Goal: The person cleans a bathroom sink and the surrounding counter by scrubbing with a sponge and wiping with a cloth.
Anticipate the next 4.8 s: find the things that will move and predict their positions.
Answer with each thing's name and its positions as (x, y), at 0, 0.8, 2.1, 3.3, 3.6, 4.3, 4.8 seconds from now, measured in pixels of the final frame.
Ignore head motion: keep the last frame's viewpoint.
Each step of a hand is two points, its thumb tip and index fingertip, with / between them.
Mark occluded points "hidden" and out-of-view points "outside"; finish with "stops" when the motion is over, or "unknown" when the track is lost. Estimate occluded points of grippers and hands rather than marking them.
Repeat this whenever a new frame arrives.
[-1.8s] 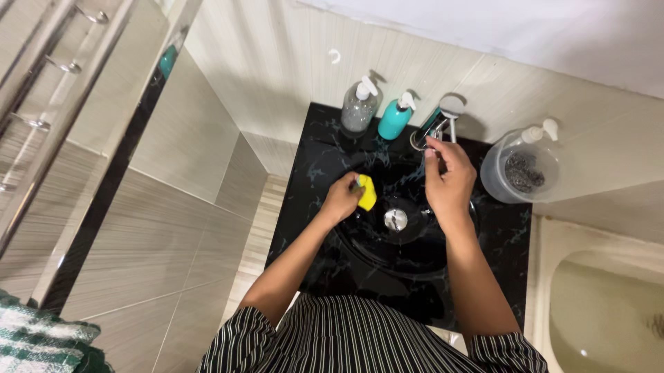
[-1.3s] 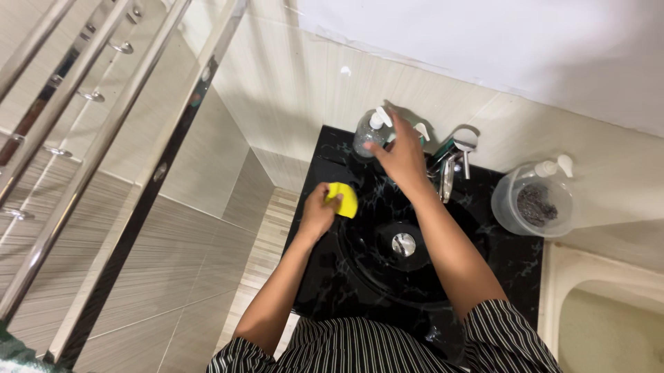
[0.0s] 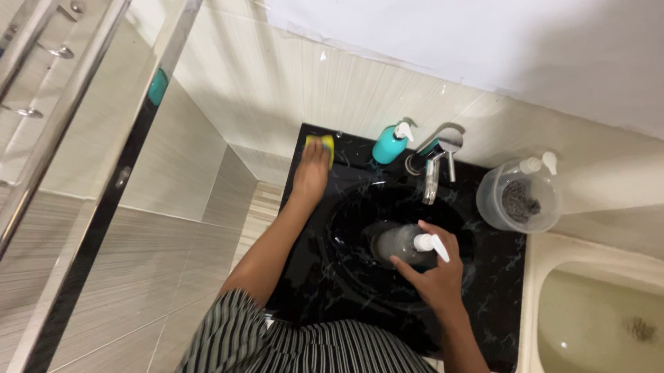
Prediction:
yellow sponge: (321, 147) (354, 161) (313, 182) (293, 216) (328, 144) (315, 195) (279, 249)
clear grey pump bottle: (403, 246) (395, 249) (398, 249) (371, 157) (400, 220) (385, 221) (350, 134)
left hand: (323, 164)/(324, 149) (347, 178)/(356, 159) (317, 203)/(316, 182) (295, 234)/(299, 212) (327, 164)/(331, 148) (315, 218)/(320, 196) (277, 265)/(282, 249)
right hand: (394, 262)/(420, 226) (387, 265)/(409, 227) (389, 262)/(414, 226) (353, 165)/(385, 140) (387, 234)/(423, 203) (372, 232)/(407, 202) (331, 146)/(367, 110)

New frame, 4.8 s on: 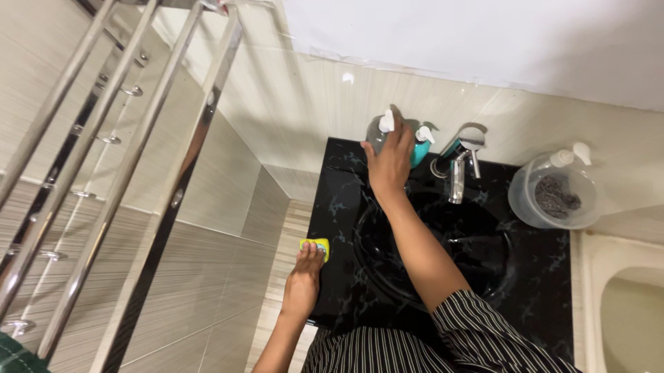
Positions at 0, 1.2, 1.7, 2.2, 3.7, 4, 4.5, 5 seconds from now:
yellow sponge: (315, 249) (391, 174) (398, 176) (408, 169) (319, 249) (324, 260) (326, 272) (458, 319)
teal pump bottle: (419, 149) (454, 241) (487, 239) (493, 245) (423, 161) (416, 144) (434, 147) (434, 147)
left hand: (314, 264)/(319, 248) (390, 189)/(398, 174) (400, 193)/(404, 175) (409, 185)/(412, 167) (316, 271)/(322, 247) (321, 282)/(330, 264) (291, 269)/(290, 256) (324, 279)/(325, 267)
right hand: (362, 147)/(395, 110) (433, 251)/(464, 233) (458, 249)/(497, 231) (468, 253)/(509, 234) (409, 170)/(437, 147) (402, 160)/(438, 135) (332, 286)/(323, 262) (476, 332)/(459, 310)

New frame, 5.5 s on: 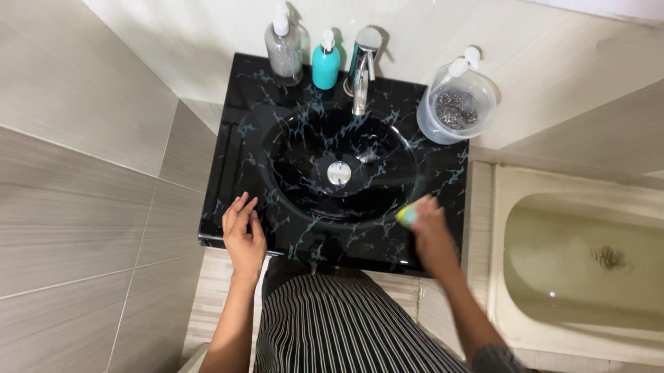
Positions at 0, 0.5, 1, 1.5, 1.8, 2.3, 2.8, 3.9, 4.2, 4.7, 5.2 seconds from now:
yellow sponge: (412, 212) (394, 200) (421, 197) (414, 216) (423, 216) (416, 211) (442, 133) (368, 121) (410, 106) (380, 93) (439, 131)
clear plastic pump container with steel scourer: (456, 107) (456, 107) (456, 107) (456, 107) (460, 118) (389, 167) (329, 194) (329, 189) (339, 193) (339, 192) (330, 190)
left hand: (252, 213)/(255, 200) (255, 212)/(257, 199) (295, 194)/(300, 181) (408, 139)/(402, 143) (438, 123)/(419, 123) (362, 173)/(360, 168) (303, 205)/(302, 194) (304, 205)/(304, 193) (313, 205)/(312, 192) (313, 206)/(311, 192) (305, 204)/(304, 191)
right hand: (420, 223)/(422, 202) (410, 205)/(399, 192) (434, 210)/(424, 195) (424, 235)/(418, 209) (432, 234)/(430, 211) (424, 233)/(423, 204) (448, 149)/(447, 122) (389, 133)/(374, 115) (416, 120)/(413, 101) (390, 108)/(387, 91) (439, 142)/(432, 126)

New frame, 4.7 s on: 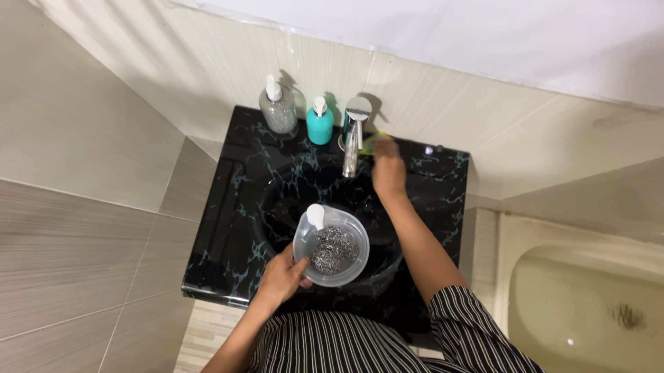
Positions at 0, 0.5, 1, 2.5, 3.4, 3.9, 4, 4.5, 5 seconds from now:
yellow sponge: (376, 143) (433, 184) (447, 153) (423, 154) (420, 158) (453, 150) (455, 167) (426, 282) (427, 274)
clear plastic pump container with steel scourer: (331, 247) (321, 245) (331, 243) (317, 242) (328, 243) (372, 226) (379, 223) (395, 201) (442, 168)
left hand: (304, 259)/(304, 243) (296, 257)/(297, 242) (305, 256)/(305, 239) (294, 259)/(294, 241) (303, 257)/(299, 237) (344, 240)/(343, 223) (351, 233)/(349, 214) (369, 213)/(364, 196) (418, 176)/(412, 176)
right hand: (385, 158)/(382, 142) (433, 194)/(426, 179) (457, 164)/(454, 147) (421, 162)/(428, 151) (421, 179)/(410, 158) (466, 169)/(456, 149) (468, 179)/(458, 161) (441, 297)/(430, 274) (443, 291)/(431, 267)

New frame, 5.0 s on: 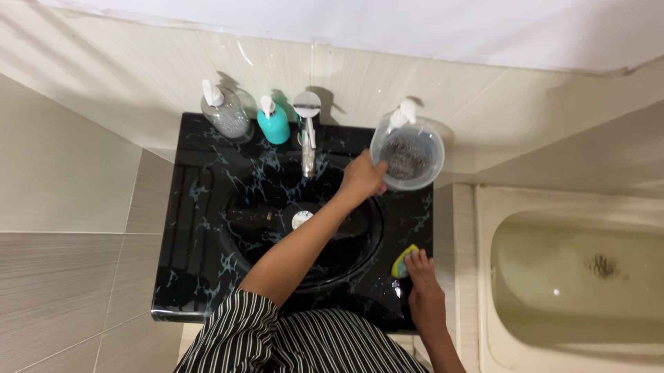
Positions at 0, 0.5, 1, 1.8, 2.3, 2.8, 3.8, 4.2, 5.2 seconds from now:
yellow sponge: (405, 262) (406, 206) (383, 217) (294, 250) (345, 253) (307, 259) (256, 242) (298, 167) (376, 204)
left hand: (384, 164)/(379, 164) (277, 242)/(280, 230) (195, 293)/(190, 285) (155, 309)/(149, 303) (134, 291)/(130, 282) (128, 280)/(122, 271) (126, 275)/(119, 266) (127, 274)/(124, 264) (125, 265)/(121, 258)
right hand: (421, 276)/(408, 254) (407, 221)/(411, 200) (401, 236)/(388, 214) (303, 254)/(298, 248) (350, 258)/(350, 255) (318, 267)/(307, 257) (264, 250)/(259, 247) (281, 180)/(303, 165) (365, 224)/(359, 208)

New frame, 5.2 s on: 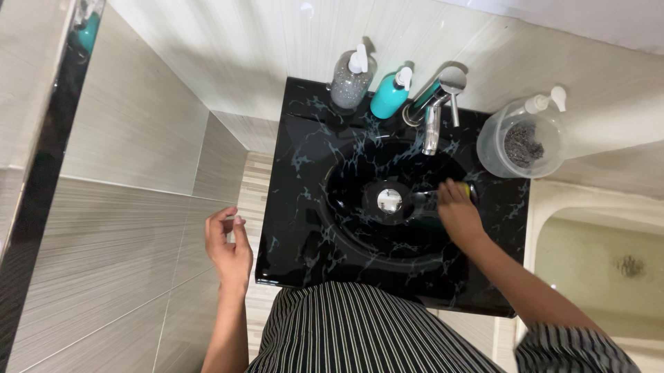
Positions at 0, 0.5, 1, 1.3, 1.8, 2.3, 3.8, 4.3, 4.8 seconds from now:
yellow sponge: (463, 191) (431, 169) (428, 227) (408, 235) (421, 229) (381, 225) (366, 235) (408, 150) (423, 172)
left hand: (238, 218)/(234, 210) (242, 220)/(239, 212) (278, 235)/(276, 226) (272, 261)/(269, 253) (299, 294)/(295, 286) (301, 304)/(296, 297) (282, 218)/(281, 210) stops
right hand: (447, 209)/(443, 193) (427, 191)/(416, 176) (436, 232)/(426, 226) (421, 246)/(404, 238) (431, 228)/(423, 228) (391, 226)/(392, 229) (374, 238)/(369, 229) (414, 162)/(411, 154) (433, 182)/(429, 178)

